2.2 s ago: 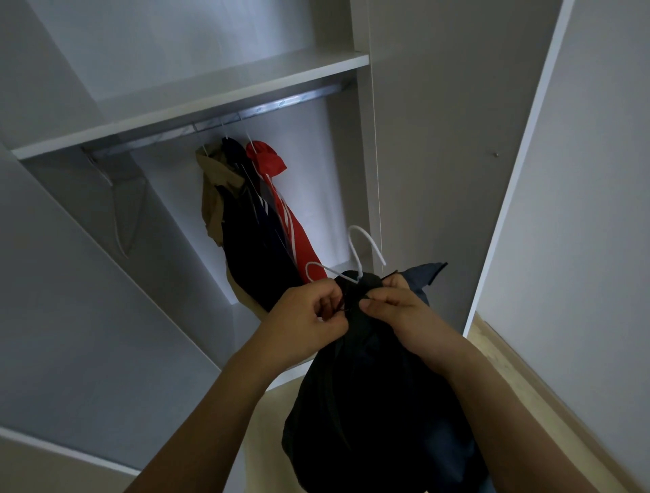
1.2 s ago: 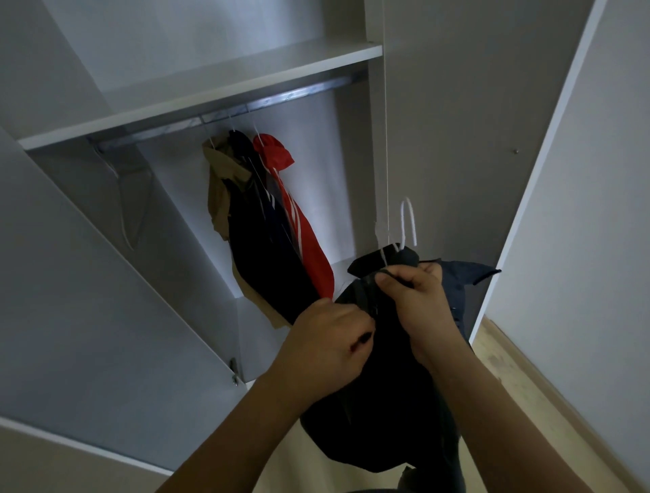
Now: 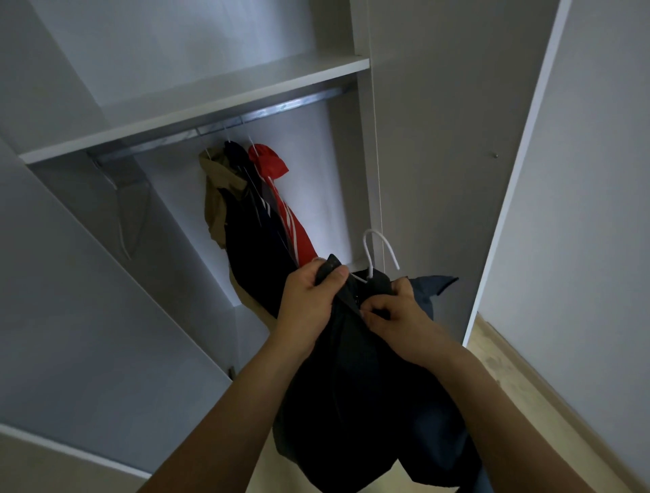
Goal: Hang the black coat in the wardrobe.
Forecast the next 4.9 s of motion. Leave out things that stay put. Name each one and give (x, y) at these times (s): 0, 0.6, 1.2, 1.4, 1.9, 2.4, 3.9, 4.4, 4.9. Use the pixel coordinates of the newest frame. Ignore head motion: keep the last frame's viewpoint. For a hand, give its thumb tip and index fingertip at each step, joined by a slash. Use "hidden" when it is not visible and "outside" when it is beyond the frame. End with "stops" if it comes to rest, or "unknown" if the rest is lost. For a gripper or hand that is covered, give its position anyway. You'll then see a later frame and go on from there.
black coat: (368, 386) (362, 366) (402, 330) (418, 312) (381, 346) (383, 314) (371, 321) (327, 328) (314, 335)
white wire hanger: (370, 274) (419, 245) (404, 193) (413, 175) (384, 177) (365, 173) (378, 188) (342, 193) (301, 200)
left hand: (344, 267)/(347, 280) (271, 271)/(281, 272) (352, 294)/(333, 262) (386, 274)/(372, 290) (338, 325)/(337, 341) (299, 238)/(305, 242) (336, 281)/(327, 289) (265, 327)/(257, 330) (298, 285)/(297, 279)
right hand: (357, 315)/(356, 321) (393, 272)/(393, 279) (392, 232)/(392, 242) (400, 220)/(399, 228) (377, 206)/(377, 225) (364, 213)/(366, 229) (363, 215)/(369, 239) (334, 227)/(344, 248) (297, 223)/(304, 245)

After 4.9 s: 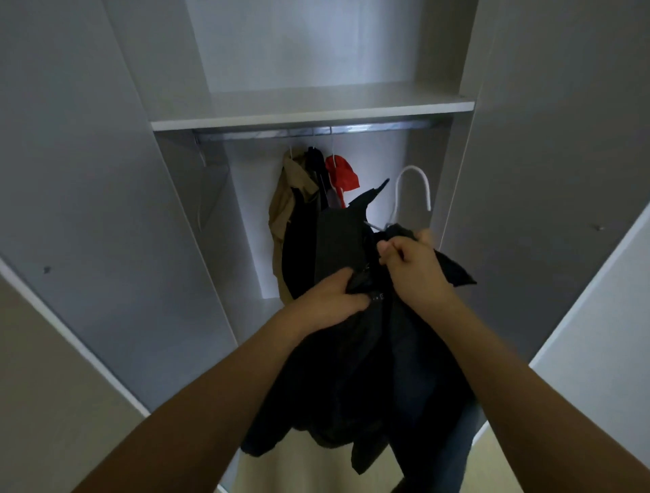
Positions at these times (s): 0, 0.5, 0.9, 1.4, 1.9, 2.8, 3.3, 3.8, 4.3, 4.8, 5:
black coat: (371, 351) (392, 360) (381, 372) (373, 372) (390, 378) (385, 393) (386, 406) (389, 408) (383, 389) (406, 376) (404, 366)
white wire hanger: (392, 222) (429, 260) (420, 274) (427, 267) (407, 274) (408, 291) (416, 301) (423, 303) (409, 305) (433, 280) (463, 256)
left hand: (366, 299)/(363, 293) (334, 256)/(345, 254) (344, 267)/(350, 270) (322, 269)/(340, 272) (356, 279)/(356, 282) (363, 290)/(371, 289) (366, 293)/(371, 301) (365, 300)/(367, 310) (350, 290)/(356, 302) (378, 295)/(372, 304) (367, 294)/(361, 304)
right hand: (382, 241)/(383, 263) (408, 268)/(407, 273) (385, 277)/(397, 252) (409, 271)/(387, 267) (383, 290)/(367, 277) (383, 295)/(393, 300) (386, 287)/(402, 314) (398, 300)/(401, 316) (387, 297)/(390, 304) (411, 273)/(413, 276) (439, 255)/(440, 263)

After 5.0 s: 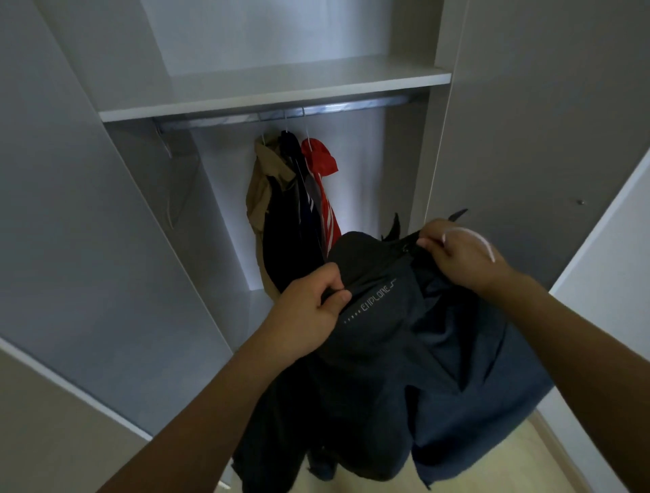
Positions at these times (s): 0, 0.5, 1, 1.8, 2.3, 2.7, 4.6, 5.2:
black coat: (391, 361) (401, 363) (400, 364) (391, 359) (392, 367) (399, 357) (348, 208) (356, 211)
white wire hanger: (447, 240) (408, 266) (413, 266) (411, 217) (409, 257) (421, 216) (334, 132) (341, 125)
left hand: (347, 290)/(341, 301) (370, 287)/(360, 299) (367, 278)/(355, 295) (359, 300)/(346, 316) (337, 292)/(327, 275) (356, 276)/(354, 276) (348, 184)/(350, 188) (358, 154)/(352, 153)
right hand: (422, 241)/(423, 248) (384, 268)/(391, 278) (381, 272)/(396, 288) (385, 205)/(383, 231) (381, 209)/(388, 243) (396, 157)/(390, 191) (341, 138)/(336, 139) (385, 150)/(385, 137)

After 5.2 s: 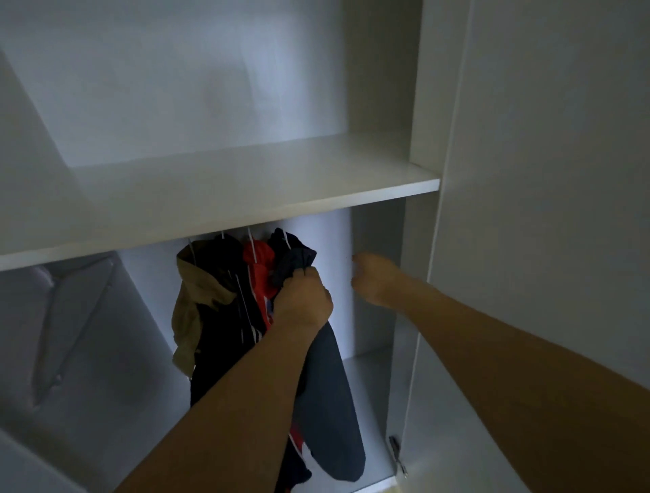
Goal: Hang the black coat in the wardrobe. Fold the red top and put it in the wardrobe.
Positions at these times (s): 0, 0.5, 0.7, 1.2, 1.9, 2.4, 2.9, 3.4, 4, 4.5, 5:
black coat: (323, 371) (351, 456) (351, 456) hidden hidden hidden hidden hidden hidden hidden hidden
left hand: (318, 285)/(310, 279) (407, 313)/(396, 282) (502, 360)/(497, 322) unknown
right hand: (355, 278)/(353, 254) (531, 349)/(516, 282) outside/(627, 372) unknown

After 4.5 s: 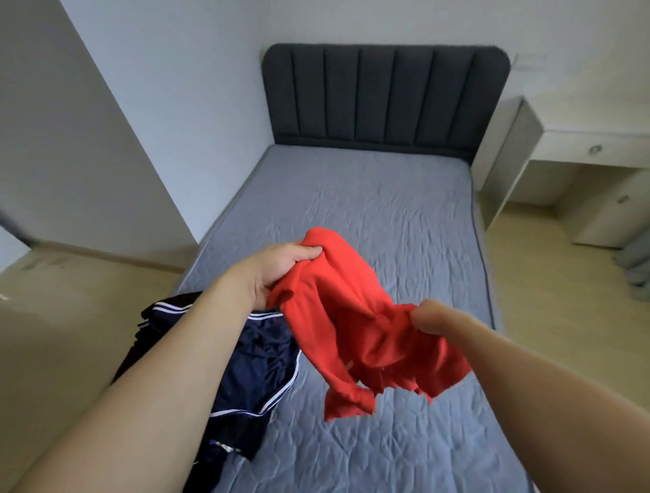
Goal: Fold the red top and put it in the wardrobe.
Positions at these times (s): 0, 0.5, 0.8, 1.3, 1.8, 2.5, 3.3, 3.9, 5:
red polo shirt: (361, 325) (408, 357) (393, 421) (398, 394) (389, 395) (423, 386) (410, 364) (412, 384) (407, 404)
left hand: (322, 252)/(332, 255) (387, 384)/(395, 382) (371, 432)/(362, 431) (365, 355)/(350, 352) (390, 359)/(390, 343) (423, 330)/(424, 320) (403, 312)/(396, 308) (413, 373)/(406, 355) (342, 397)/(346, 396)
right hand: (417, 314)/(417, 317) (396, 299)/(392, 293) (415, 379)/(414, 363) (428, 374)/(431, 376) (420, 400)/(418, 395) (490, 372)/(492, 364) (450, 324)/(454, 326) (480, 376)/(497, 372) (398, 428)/(406, 407)

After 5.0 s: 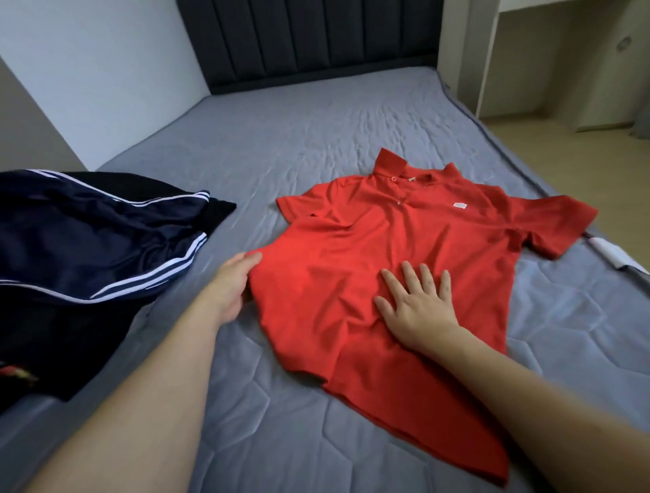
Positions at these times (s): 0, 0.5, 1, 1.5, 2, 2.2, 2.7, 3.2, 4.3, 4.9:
red polo shirt: (396, 285) (385, 288) (390, 271) (385, 270) (381, 287) (383, 285) (389, 299) (391, 298) (405, 247) (379, 264)
left hand: (261, 257)/(269, 256) (317, 272)/(307, 248) (296, 210)/(294, 215) (345, 225)/(341, 208) (431, 392)/(394, 364) (423, 450)/(403, 418) (379, 282)/(376, 274) (388, 255)/(374, 232) (375, 180)/(379, 174) (318, 210)/(314, 197)
right hand: (376, 297)/(387, 267) (360, 243)/(376, 223) (361, 235)/(374, 215) (363, 236)/(373, 216) (482, 268)/(531, 261) (492, 278)/(492, 283) (426, 282)/(434, 259) (418, 237)/(435, 216) (441, 175)/(439, 181) (392, 205)/(391, 188)

